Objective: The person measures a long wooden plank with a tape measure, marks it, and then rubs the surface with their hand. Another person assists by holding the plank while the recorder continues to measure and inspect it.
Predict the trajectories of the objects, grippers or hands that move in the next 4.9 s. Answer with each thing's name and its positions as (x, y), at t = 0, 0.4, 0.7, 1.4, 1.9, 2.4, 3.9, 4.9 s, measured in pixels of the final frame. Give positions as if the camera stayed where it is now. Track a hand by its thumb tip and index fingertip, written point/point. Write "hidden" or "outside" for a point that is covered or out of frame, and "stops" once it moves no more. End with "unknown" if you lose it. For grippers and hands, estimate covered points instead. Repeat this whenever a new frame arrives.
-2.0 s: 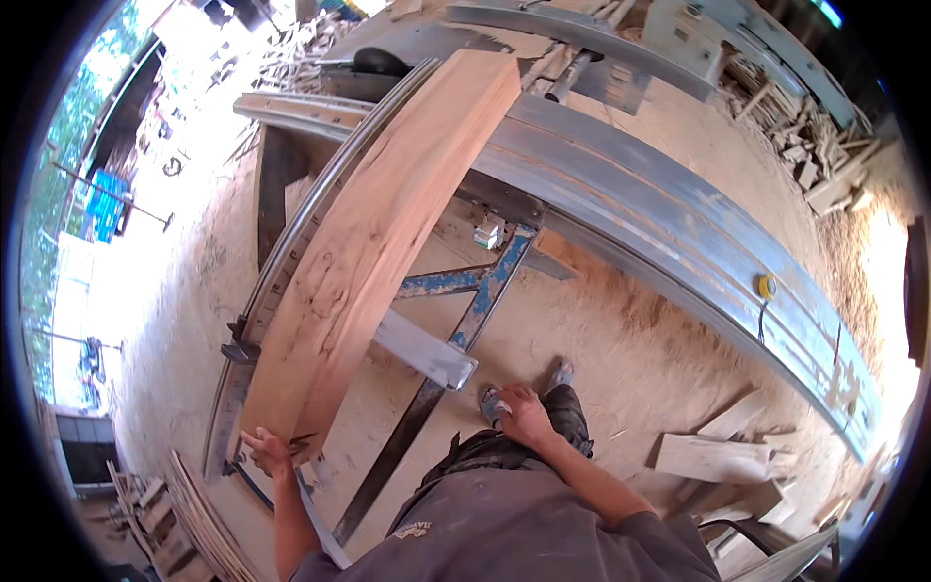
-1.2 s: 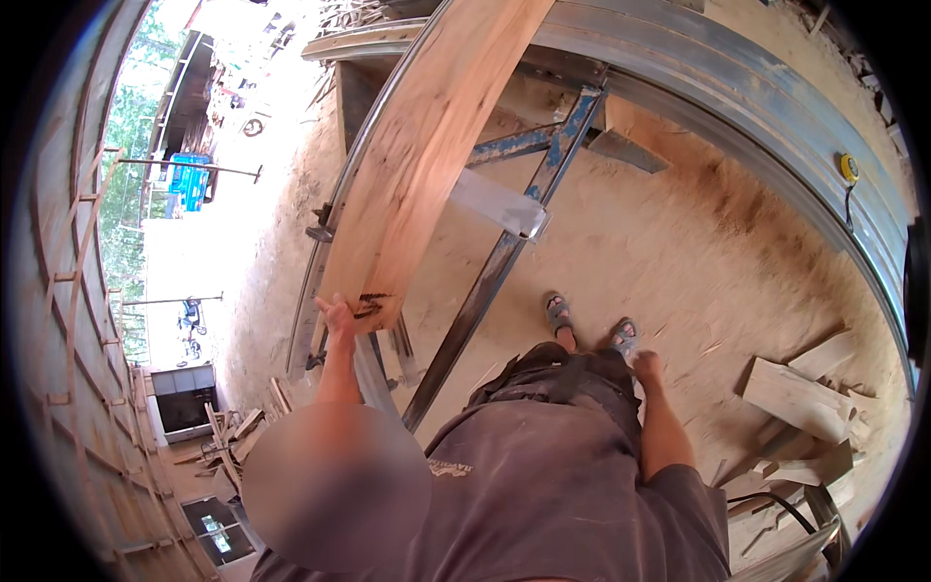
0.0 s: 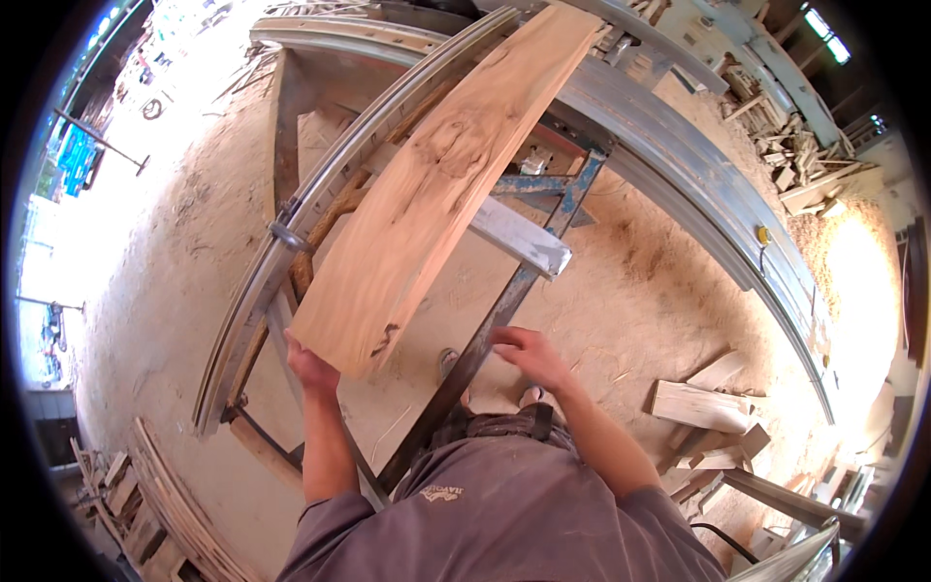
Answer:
long wooden plank: (433, 182) (461, 185) (494, 212) (538, 220) (549, 220) (548, 221) (513, 210) (509, 218)
left hand: (293, 329)/(318, 308) (333, 339)/(352, 316) (422, 371)/(434, 371) (461, 383)/(454, 377) (475, 392)/(464, 365) (475, 394)/(465, 363) (441, 372)/(464, 365) (439, 373)/(460, 367)
right hand: (498, 349)/(496, 332) (400, 333)/(424, 319) (484, 347)/(490, 338) (574, 357)/(553, 350) (578, 360)/(557, 350) (576, 361)/(557, 352) (522, 371)/(527, 368) (521, 373)/(531, 363)

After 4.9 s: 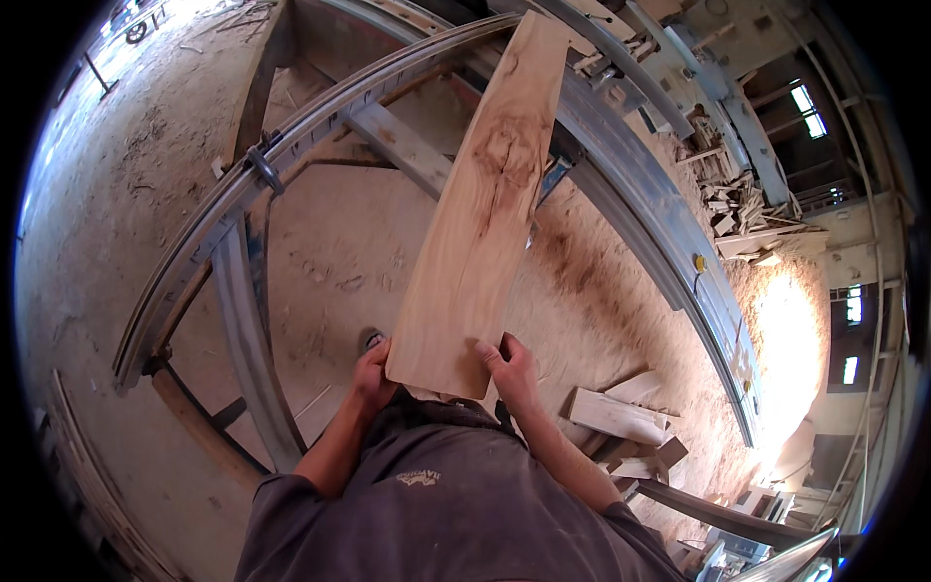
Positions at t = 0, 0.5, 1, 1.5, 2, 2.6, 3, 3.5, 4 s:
long wooden plank: (484, 196) (486, 197) (484, 193) (506, 196) (529, 206) (532, 207) (538, 211) (524, 207) (455, 183)
left hand: (384, 342)/(406, 338) (385, 341)/(408, 338) (383, 341)/(402, 337) (394, 344)/(403, 333) (438, 370)/(441, 337) (415, 330)/(433, 335) (438, 327)/(458, 335) (422, 315)/(432, 322) (330, 284)/(351, 287)
right hand: (480, 343)/(486, 337) (480, 344)/(485, 339) (479, 343)/(477, 342) (505, 349)/(485, 347) (511, 349)/(490, 343) (505, 355)/(482, 347) (510, 355)/(498, 348) (510, 347)/(504, 330) (396, 339)/(416, 308)

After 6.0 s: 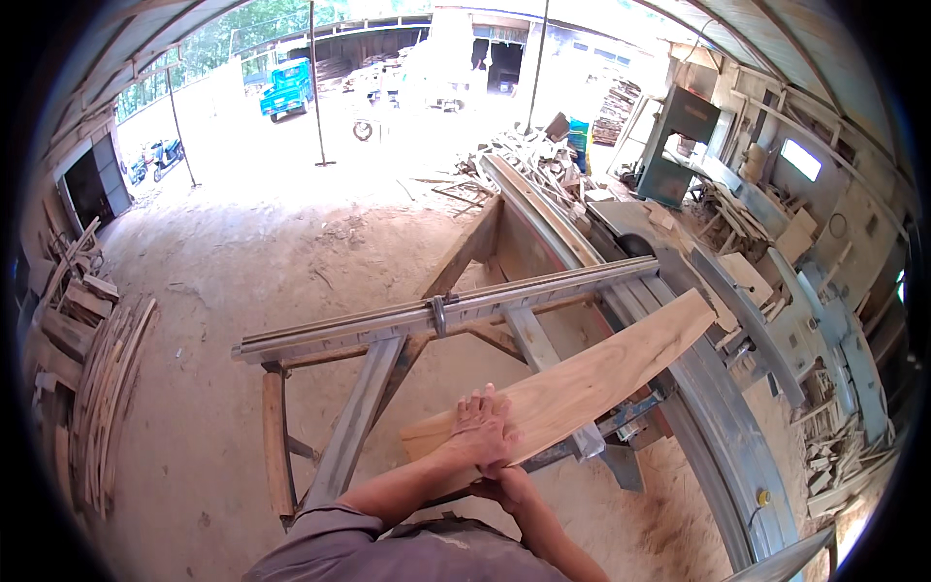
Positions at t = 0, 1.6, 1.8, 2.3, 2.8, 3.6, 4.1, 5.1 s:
long wooden plank: (575, 390) (598, 373) (605, 360) (607, 339) (593, 335) (594, 331) (551, 354) (553, 354)
metal sliding saw carriage with fence: (541, 356) (557, 354) (553, 346) (548, 342) (521, 332) stops
left hand: (517, 434)/(505, 399) (571, 406)/(561, 377) (575, 400)/(563, 373) (561, 388)/(557, 355) (554, 377)/(535, 355) (557, 371)/(547, 347) (456, 397)/(446, 366) (439, 435)/(441, 379)
right hand: (483, 466)/(478, 462) (579, 509)/(582, 507) (597, 486)/(594, 490) (605, 451)/(607, 445) (593, 450)/(594, 448) (555, 443)/(549, 445) (514, 417)/(502, 408) (520, 408)/(512, 395)

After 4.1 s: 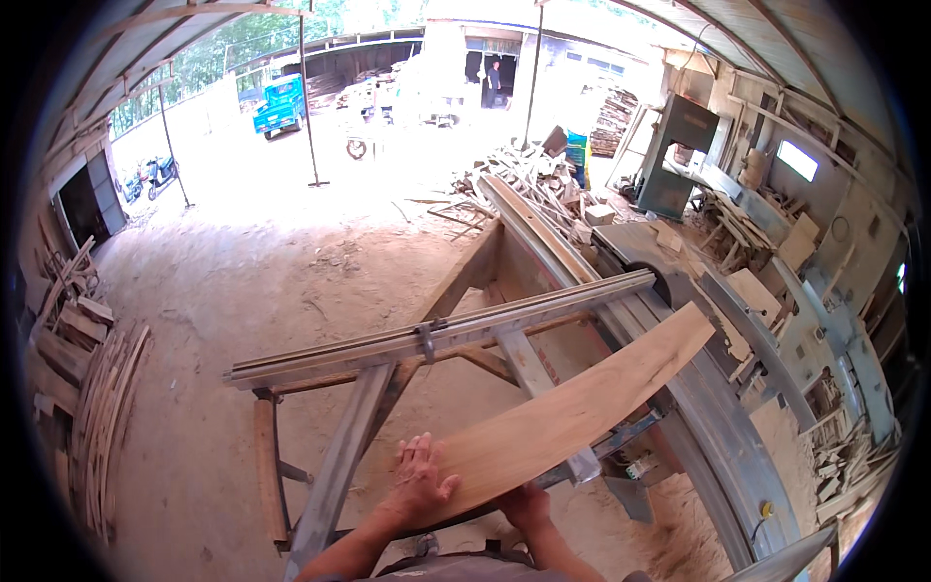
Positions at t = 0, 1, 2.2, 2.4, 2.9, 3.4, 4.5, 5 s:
long wooden plank: (560, 419) (562, 414) (510, 427) (508, 424) (491, 414) (482, 400) (468, 384) (470, 377)
left hand: (456, 479)/(442, 445) (438, 521)/(437, 458) (330, 505)/(343, 441) (325, 494)/(341, 436) (327, 476)/(342, 429) (337, 451)/(342, 416) (339, 414)/(331, 390) (338, 411)/(330, 390)
right hand: (520, 483)/(507, 473) (526, 469)/(516, 455) (457, 498)/(448, 494) (454, 495)/(443, 491) (443, 479)/(437, 473) (446, 462)/(454, 455) (407, 402)/(427, 372) (405, 400)/(424, 372)

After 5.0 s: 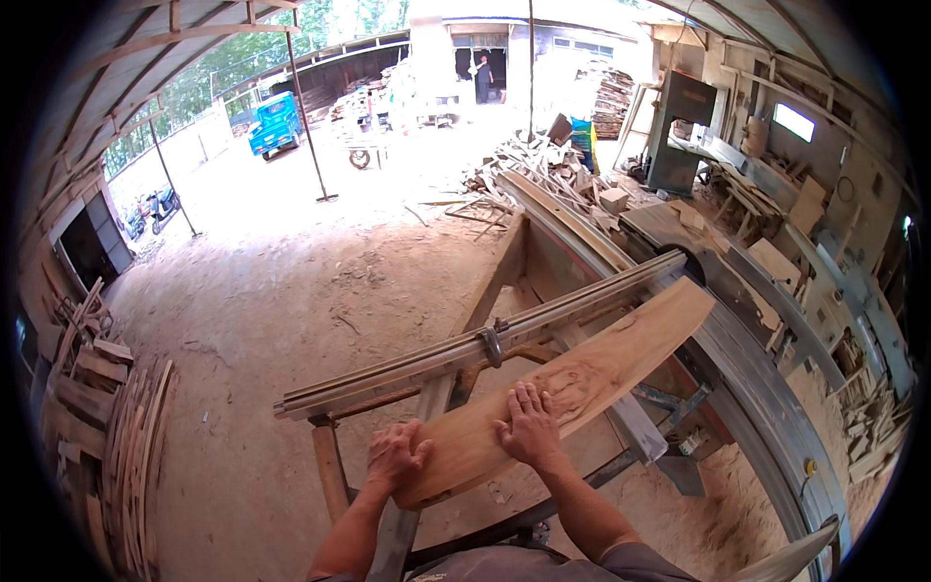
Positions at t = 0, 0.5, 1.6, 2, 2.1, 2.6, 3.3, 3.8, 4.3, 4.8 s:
long wooden plank: (564, 390) (565, 384) (556, 365) (553, 355) (553, 355) (548, 351) (544, 351) (542, 346) (524, 349) (518, 350)
metal sliding saw carriage with fence: (591, 367) (587, 375) (582, 355) (577, 358) (578, 357) (579, 344) (579, 338) (578, 336) (567, 338) (565, 340)
left hand: (430, 445)/(416, 424) (420, 442)/(408, 420) (405, 413)/(400, 398) (396, 400)/(390, 383) (395, 399)/(388, 383) (400, 396)/(392, 380) (406, 392)/(395, 376) (405, 388)/(395, 372) (400, 383)/(390, 368) (400, 378)/(391, 364)
right hand: (499, 423)/(515, 391) (494, 420)/(512, 388) (482, 396)/(500, 364) (470, 386)/(490, 356) (470, 385)/(490, 355) (472, 378)/(491, 349) (474, 376)/(490, 346) (474, 372)/(490, 341) (474, 367)/(486, 344) (487, 364)/(483, 355)

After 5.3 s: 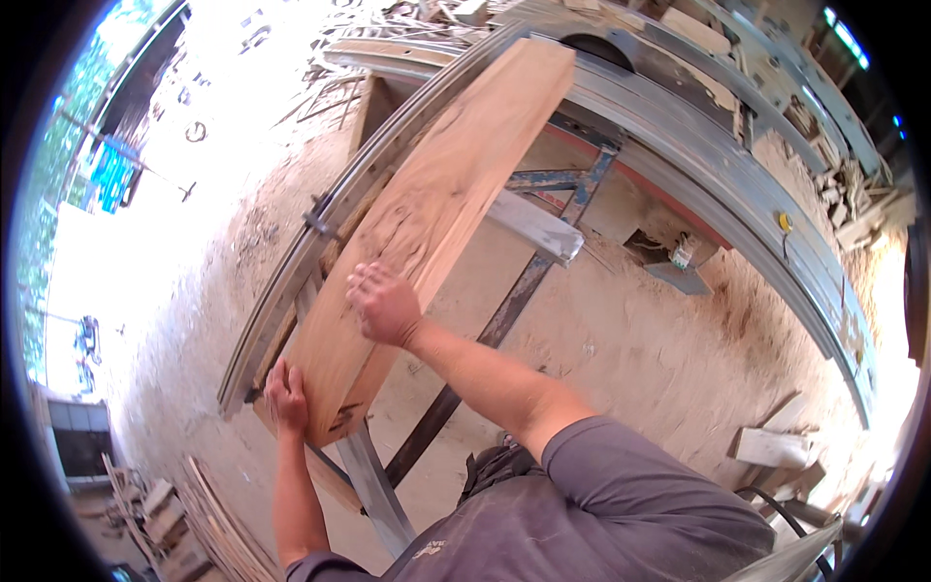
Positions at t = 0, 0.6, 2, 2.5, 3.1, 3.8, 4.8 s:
long wooden plank: (415, 218) (409, 225) (402, 245) (395, 250) (386, 245) (390, 248) (396, 233)
metal sliding saw carriage with fence: (458, 192) (449, 189) (251, 314) (251, 314) (365, 220) (382, 219) (381, 196)
right hand: (364, 309)/(356, 292) (365, 303)/(358, 288) outside (251, 560)/(268, 555) (336, 340)/(321, 309) (334, 282)/(344, 276) (321, 286)/(333, 282)

